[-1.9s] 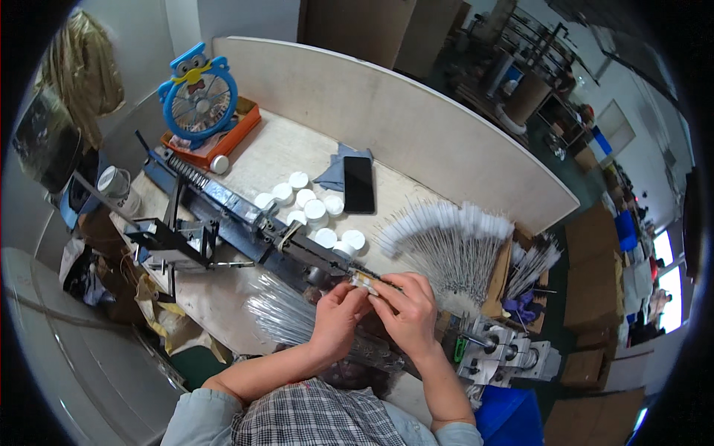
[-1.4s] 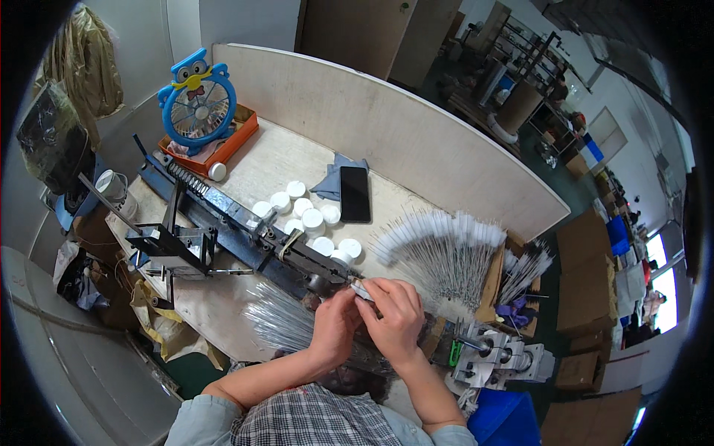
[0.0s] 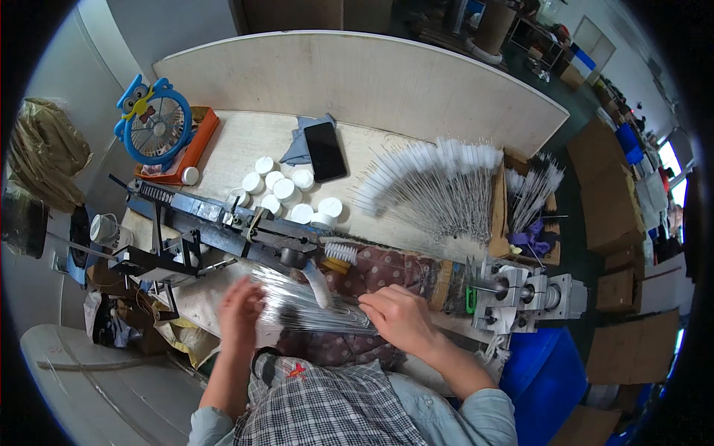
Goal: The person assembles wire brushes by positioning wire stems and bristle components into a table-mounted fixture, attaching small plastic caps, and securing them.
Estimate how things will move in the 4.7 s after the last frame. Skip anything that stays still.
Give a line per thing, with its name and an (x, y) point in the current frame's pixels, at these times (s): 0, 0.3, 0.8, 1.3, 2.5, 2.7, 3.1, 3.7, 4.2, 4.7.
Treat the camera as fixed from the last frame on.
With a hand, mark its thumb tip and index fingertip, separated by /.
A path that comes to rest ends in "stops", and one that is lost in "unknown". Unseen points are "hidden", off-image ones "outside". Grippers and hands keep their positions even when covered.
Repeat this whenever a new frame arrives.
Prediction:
yellow bristle clamp tool: (336, 265) (336, 265) (336, 265) (336, 265) (336, 265) (336, 265) (336, 265) (327, 267) (343, 281) (375, 250)
white wrapped lever handle: (319, 287) (319, 287) (327, 291) (285, 283) (285, 283) (285, 283) (314, 284) (308, 280) (302, 281) (302, 281)
black bristle dispenser crank: (171, 307) (145, 304) (160, 314) stops
left hand: (239, 287)/(245, 280) (139, 303)/(150, 303) (311, 288)/(318, 279) (321, 310)/(337, 323) (324, 313)/(327, 308) (323, 281)/(344, 297) (301, 266)/(316, 284) (327, 286)/(323, 281) (205, 274)/(216, 278) (309, 283)/(319, 287)
right hand: (364, 309)/(364, 299) (354, 310)/(359, 305) (392, 307)/(389, 300) (467, 281)/(464, 271) (439, 277)/(442, 271) (368, 267)/(371, 259) (322, 250)/(326, 246) (343, 284)/(339, 269) (346, 287)/(354, 278) (387, 261)/(388, 249)

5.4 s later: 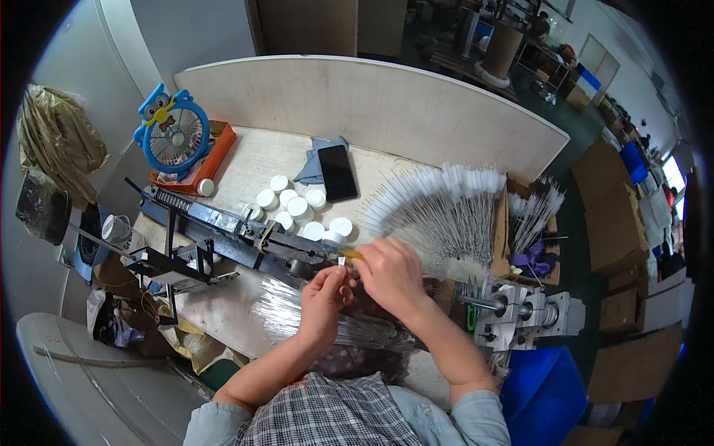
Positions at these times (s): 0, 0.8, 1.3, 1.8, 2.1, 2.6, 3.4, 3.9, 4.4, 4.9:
yellow bristle clamp tool: (350, 255) (354, 273) (347, 259) (347, 260) (347, 258) (355, 279) (343, 280) stops
white wrapped lever handle: (321, 294) (321, 294) (321, 294) (321, 294) (321, 294) (321, 294) (321, 294) (331, 302) (287, 284) (287, 284)
black bristle dispenser crank: (172, 312) (172, 312) (172, 312) (172, 312) (172, 312) (164, 309) (155, 304) (167, 314) stops
white-bristled wire brush: (341, 262) (326, 263) (336, 268) (322, 267) (323, 265) (341, 274) (341, 274) (341, 274) (341, 274) (361, 259)
left hand: (335, 268)/(345, 272) (327, 267)/(344, 271) (340, 271)/(341, 273) (343, 271)/(345, 271) (342, 270)/(345, 271) (309, 270)/(341, 271) (148, 302)/(159, 304) (323, 300)/(328, 292) (319, 314)/(341, 334) (437, 284)/(439, 278)
right hand: (357, 264)/(361, 255) (347, 275)/(348, 254) (357, 280)/(354, 264) (357, 279)/(353, 265) (358, 278)/(356, 263) (373, 291)/(375, 279) (370, 318)/(374, 317) (399, 320)/(399, 317) (469, 308)/(466, 300) (465, 274)/(468, 265)

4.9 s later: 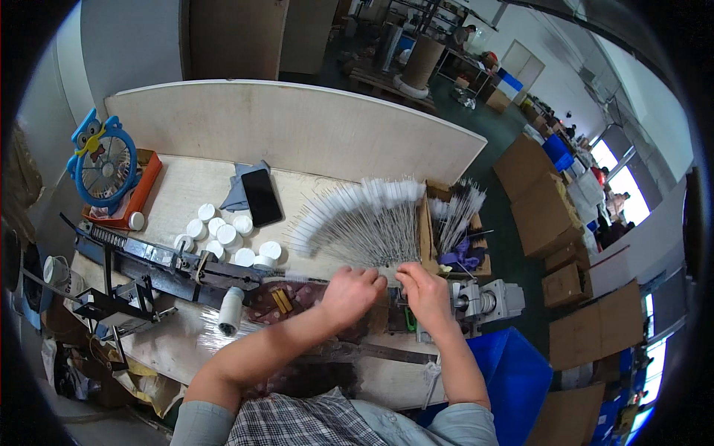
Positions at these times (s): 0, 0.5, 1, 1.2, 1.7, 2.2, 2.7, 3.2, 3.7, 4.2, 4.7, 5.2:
yellow bristle clamp tool: (282, 301) (282, 301) (282, 301) (282, 301) (279, 311) (293, 317) (327, 292) (308, 284) (292, 289) (295, 281) (280, 281) (283, 282)
white wrapped lever handle: (231, 310) (231, 310) (269, 320) stops
white-bristled wire brush: hidden hidden hidden hidden hidden hidden (309, 291) (282, 284) (272, 284) (268, 285) (274, 289) (274, 289)
left hand: (372, 291)/(373, 285) (260, 331)/(262, 324) (277, 317)/(264, 332) (273, 311)/(269, 319) (250, 316)/(242, 307) (160, 318)/(167, 320) (310, 300)/(316, 300) (278, 292)/(283, 292) (272, 287)/(291, 296) (276, 291)/(285, 291) stops
right hand: (397, 277)/(399, 268) (294, 294)/(296, 287) (269, 288)/(272, 284) (285, 288)/(285, 280) (284, 311)/(288, 301) (302, 319)/(301, 310) (338, 294)/(336, 284) (317, 287)/(317, 277) (291, 286)/(294, 284) (292, 298)/(285, 281) stops

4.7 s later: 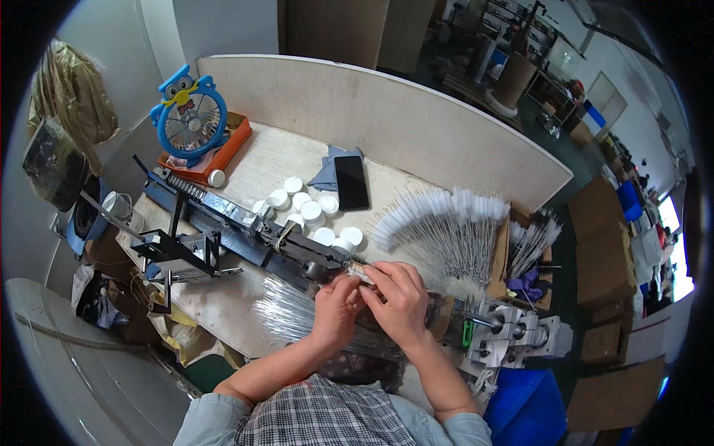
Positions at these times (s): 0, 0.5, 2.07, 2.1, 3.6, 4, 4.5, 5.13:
yellow bristle clamp tool: (359, 268) (363, 270) (355, 288) stops
black bristle dispenser crank: (166, 302) (166, 302) (146, 287) (147, 287) (170, 301) stops
white-bristled wire brush: (359, 274) (358, 274) (374, 280) (374, 280) (374, 280) hidden hidden hidden
left hand: (354, 276)/(355, 281) (353, 277)/(357, 282) (152, 294)/(155, 293) (150, 293)/(153, 292) (426, 329)/(430, 316) (436, 290)/(445, 280) (333, 303)/(343, 309) (345, 297)/(324, 308)
right hand: (367, 289)/(370, 272) (366, 286)/(368, 268) (381, 329)/(382, 320) (382, 329)/(383, 321) (493, 294)/(493, 278) (460, 299)/(461, 292) (374, 285)/(374, 277) (350, 271)/(354, 269)

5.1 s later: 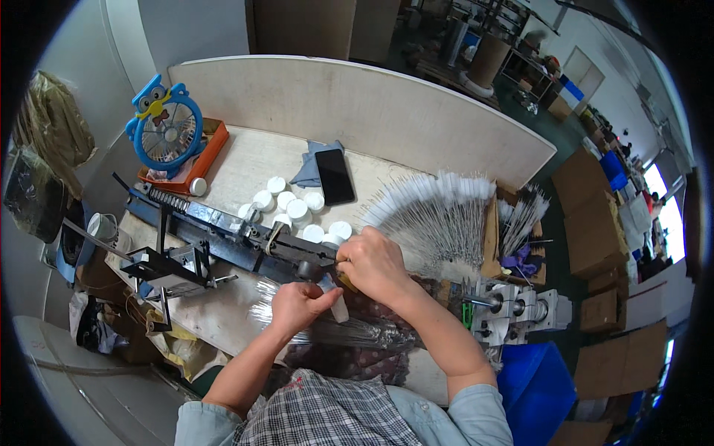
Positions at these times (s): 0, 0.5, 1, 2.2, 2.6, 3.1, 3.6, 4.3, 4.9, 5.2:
yellow bristle clamp tool: (347, 282) (347, 282) (347, 282) (394, 274) (408, 281) (416, 285) (361, 260) hidden hidden (352, 256)
white-bristled wire brush: hidden hidden hidden (358, 278) (394, 274) (397, 273) (353, 264) stops
left hand: (340, 291)/(320, 304) (339, 297)/(331, 296) (216, 290)/(223, 294) (348, 289)/(353, 293) (380, 281)/(385, 282) (390, 281)/(394, 283) (351, 270)/(357, 277) (338, 269)/(347, 275) (343, 270)/(346, 273) (346, 271)/(348, 275)
right hand: (342, 264)/(347, 261) (387, 284)/(384, 279) (422, 236)/(418, 232) (404, 280)/(402, 268) (413, 284)/(411, 274) (421, 289)/(419, 277) (366, 265)/(368, 259) (358, 278)/(359, 260) (359, 278)/(359, 261) (364, 277)/(364, 265)

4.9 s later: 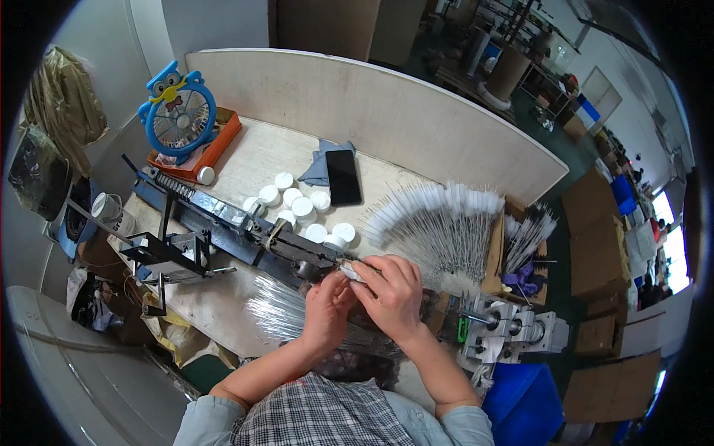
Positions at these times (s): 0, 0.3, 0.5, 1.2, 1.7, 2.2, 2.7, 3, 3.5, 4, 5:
yellow bristle clamp tool: hidden (353, 262) (354, 265) (356, 265) (353, 284) (346, 287) stops
white wrapped lever handle: (329, 297) (329, 297) (329, 297) (329, 297) (329, 297) (329, 297) (329, 297) (339, 303) (291, 281) (291, 281) (297, 286)
black bristle dispenser crank: (161, 303) (161, 303) (161, 303) (161, 303) (161, 303) (149, 291) (158, 304) stops
white-bristled wire brush: (350, 272) (349, 271) (351, 271) (353, 272) (366, 276) (366, 276) (366, 276) (366, 276) (366, 276) (366, 290) hidden
left hand: (343, 275)/(345, 278) (346, 277)/(347, 281) (348, 275)/(349, 278) (328, 270)/(344, 274) (323, 275)/(346, 276) (145, 292)/(152, 295) (242, 308)/(251, 306) (343, 301)/(343, 299) (329, 326)/(346, 340) (438, 309)/(442, 301) (305, 282)/(319, 291)
right hand: (358, 284)/(359, 268) (363, 284)/(363, 272) (364, 285)/(364, 271) (366, 287)/(373, 269) (387, 301)/(390, 288) (369, 332)/(369, 325) (381, 327)/(382, 321) (401, 339)/(398, 328) (420, 337)/(418, 328) (473, 295)/(471, 283) (338, 268)/(342, 265)

